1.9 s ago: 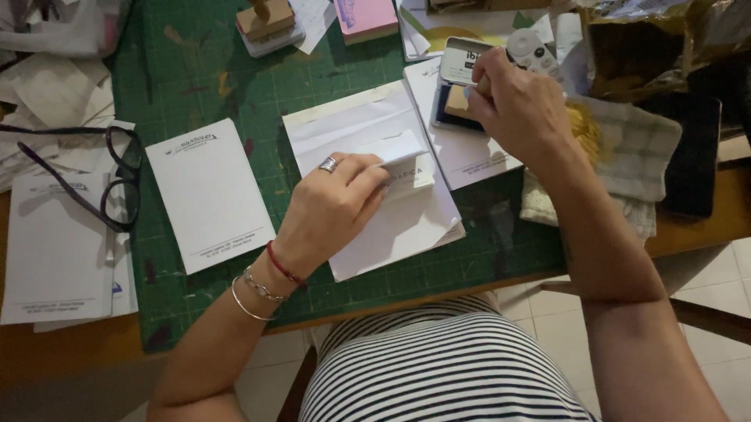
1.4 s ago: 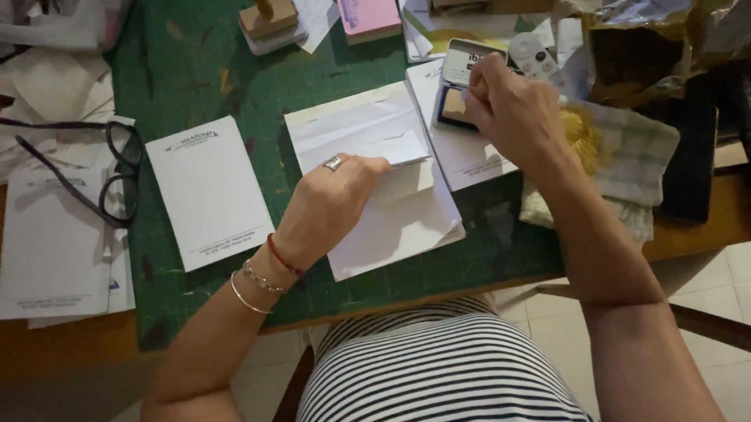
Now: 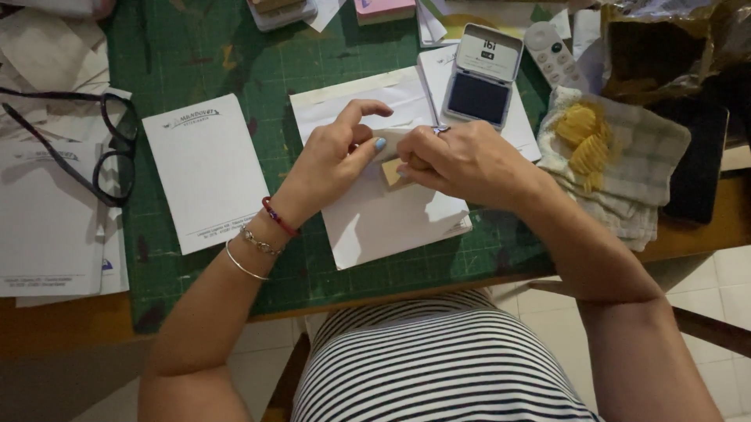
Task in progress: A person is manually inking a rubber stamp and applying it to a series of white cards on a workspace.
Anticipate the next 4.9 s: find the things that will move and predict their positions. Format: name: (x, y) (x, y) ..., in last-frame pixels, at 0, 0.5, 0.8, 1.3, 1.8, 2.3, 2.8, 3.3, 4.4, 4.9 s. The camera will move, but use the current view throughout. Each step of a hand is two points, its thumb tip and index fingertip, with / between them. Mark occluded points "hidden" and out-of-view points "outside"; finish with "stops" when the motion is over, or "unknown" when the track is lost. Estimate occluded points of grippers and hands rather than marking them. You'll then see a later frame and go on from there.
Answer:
wooden rubber stamp: (399, 172) (396, 178) (412, 178) (484, 85) (479, 91) (480, 90) (478, 91) (475, 88) (399, 175) (398, 179)
small stack of white cards: (393, 150) (393, 151) (404, 150) (409, 151) (413, 151) (413, 152) (413, 153) (412, 152) (397, 148) (399, 148)
left hand: (378, 143)/(389, 111) (376, 156)/(390, 129) (379, 158)/(397, 139) (390, 168)/(399, 162) (399, 200)/(401, 159) (395, 188)/(402, 156) (392, 178)/(401, 158) (393, 161)/(400, 157) (373, 144)/(391, 125) (374, 151)/(395, 127)
right hand: (406, 174)/(410, 155) (400, 178)/(411, 159) (423, 172)/(425, 158) (494, 74)/(512, 64) (482, 84)/(500, 68) (482, 84)/(500, 67) (483, 84)/(498, 67) (480, 79)/(494, 67) (408, 173)/(408, 158) (401, 174)/(414, 162)

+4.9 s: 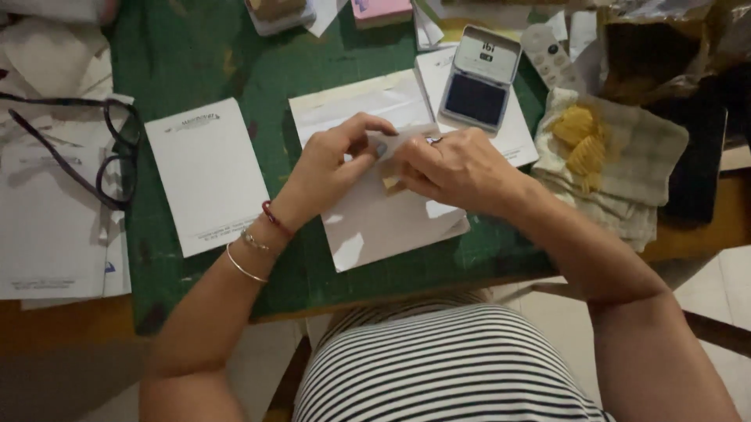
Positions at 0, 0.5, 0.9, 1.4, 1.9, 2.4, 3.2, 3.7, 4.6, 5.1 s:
wooden rubber stamp: (395, 181) (483, 107) (472, 91) (486, 93) stops
ridged potato chip: hidden hidden hidden hidden (590, 136) (618, 149) hidden hidden hidden hidden
left hand: (372, 152)/(393, 129) (384, 155)/(394, 142) (387, 167)/(401, 171) (398, 196)/(400, 178) (395, 185)/(400, 174) (391, 173)/(402, 162) (370, 164)/(395, 156) (371, 165)/(394, 157) (384, 172)/(394, 163) (385, 174)/(399, 165)
right hand: (399, 175)/(412, 163) (509, 87)/(523, 87) (473, 86)/(493, 67) (493, 89)/(515, 8) (608, 161)/(601, 118) (646, 154)/(654, 143) outside (637, 160)/(657, 147) (615, 270)/(558, 277) unknown

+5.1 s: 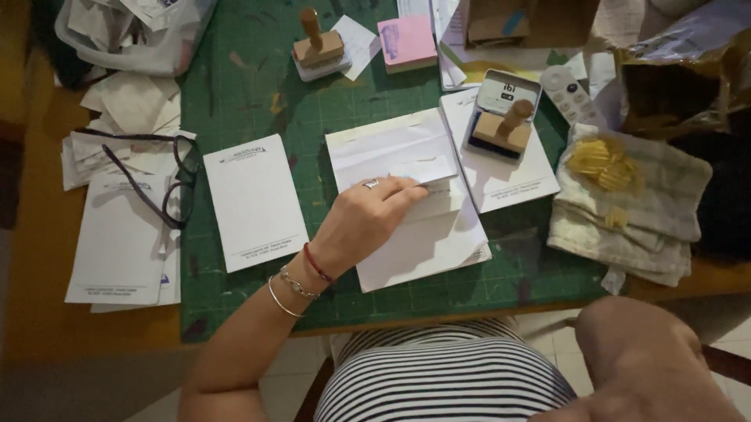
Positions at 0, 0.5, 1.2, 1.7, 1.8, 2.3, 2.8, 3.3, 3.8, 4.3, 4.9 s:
wooden rubber stamp: (503, 130) (503, 130) (503, 130) (503, 130) (503, 130) (494, 131) (496, 128) (428, 210) (415, 206) (412, 205) (498, 130)
left hand: (409, 200)/(422, 193) (409, 202)/(422, 193) (409, 199)/(422, 192) (411, 196)/(425, 189) (410, 198)/(423, 191) (411, 192)/(422, 186) (405, 184)/(425, 160) (412, 171)/(417, 156) (411, 172)/(419, 149) (412, 174)/(420, 150) (404, 180)/(418, 161)

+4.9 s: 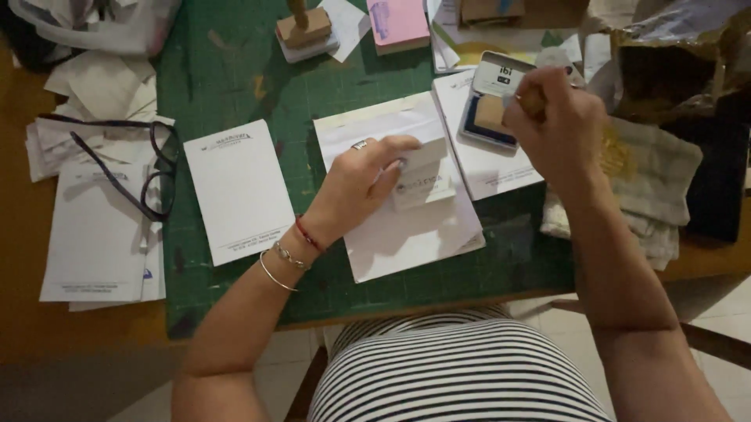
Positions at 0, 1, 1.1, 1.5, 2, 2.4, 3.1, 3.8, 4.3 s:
wooden rubber stamp: (495, 113) (491, 114) (491, 111) (491, 114) (492, 113) (493, 112) (493, 110) (495, 109) (491, 146)
left hand: (399, 165)/(414, 145) (413, 179)/(422, 176) (416, 182)/(425, 177) (415, 210)/(427, 180) (414, 207)/(425, 181) (417, 199)/(425, 183) (412, 190)/(416, 181) (417, 193)/(419, 180) (410, 177)/(410, 175)
right hand: (520, 102)/(531, 94) (504, 102)/(515, 92) (503, 102)/(514, 91) (500, 107)/(514, 91) (497, 106)/(512, 88) (500, 102)/(513, 88) (498, 103)/(514, 89) (505, 100)/(519, 85) (523, 128)/(532, 126)

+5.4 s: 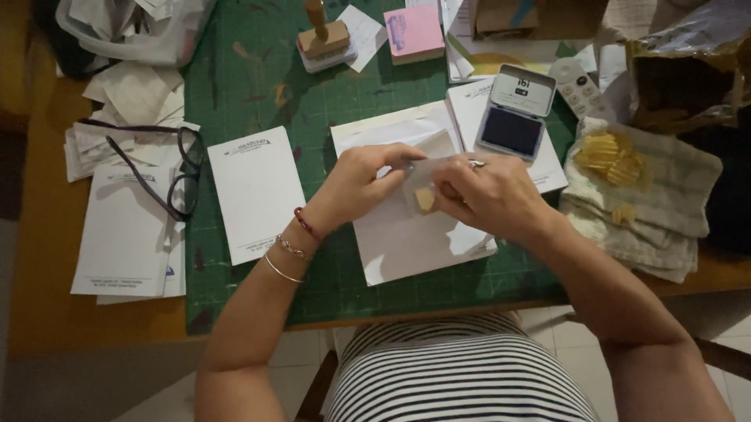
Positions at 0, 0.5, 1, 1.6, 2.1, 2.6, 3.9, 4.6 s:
wooden rubber stamp: (427, 198) (423, 197) (441, 198) (510, 120) stops
small stack of white cards: (425, 173) (422, 170) (434, 181) stops
left hand: (406, 169)/(426, 151) (407, 162)/(426, 150) (413, 176)/(431, 161) (416, 178)/(433, 167) (421, 187)/(422, 190) (427, 214)/(430, 175) (426, 206)/(430, 176) (430, 207)/(435, 180)
right hand: (437, 187)/(437, 178) (426, 188)/(435, 179) (456, 182)/(455, 169) (519, 108)/(540, 100) (513, 109)/(531, 103) (515, 110)/(534, 99) stops

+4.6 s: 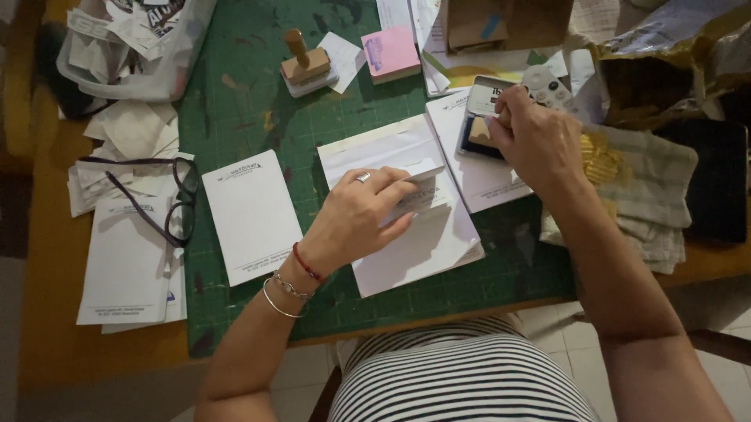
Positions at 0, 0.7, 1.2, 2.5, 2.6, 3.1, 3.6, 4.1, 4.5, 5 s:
left hand: (415, 217)/(417, 191) (407, 216)/(418, 194) (404, 216)/(417, 194) (405, 196)/(399, 196) stops
right hand: (494, 120)/(503, 109) (495, 120)/(503, 108) (493, 121)/(502, 108) (490, 121)/(507, 108) (490, 120)/(507, 108) (459, 178)/(480, 168) (456, 198)/(458, 182) (455, 196)/(451, 186) (455, 200)/(449, 191) (452, 196)/(452, 192)

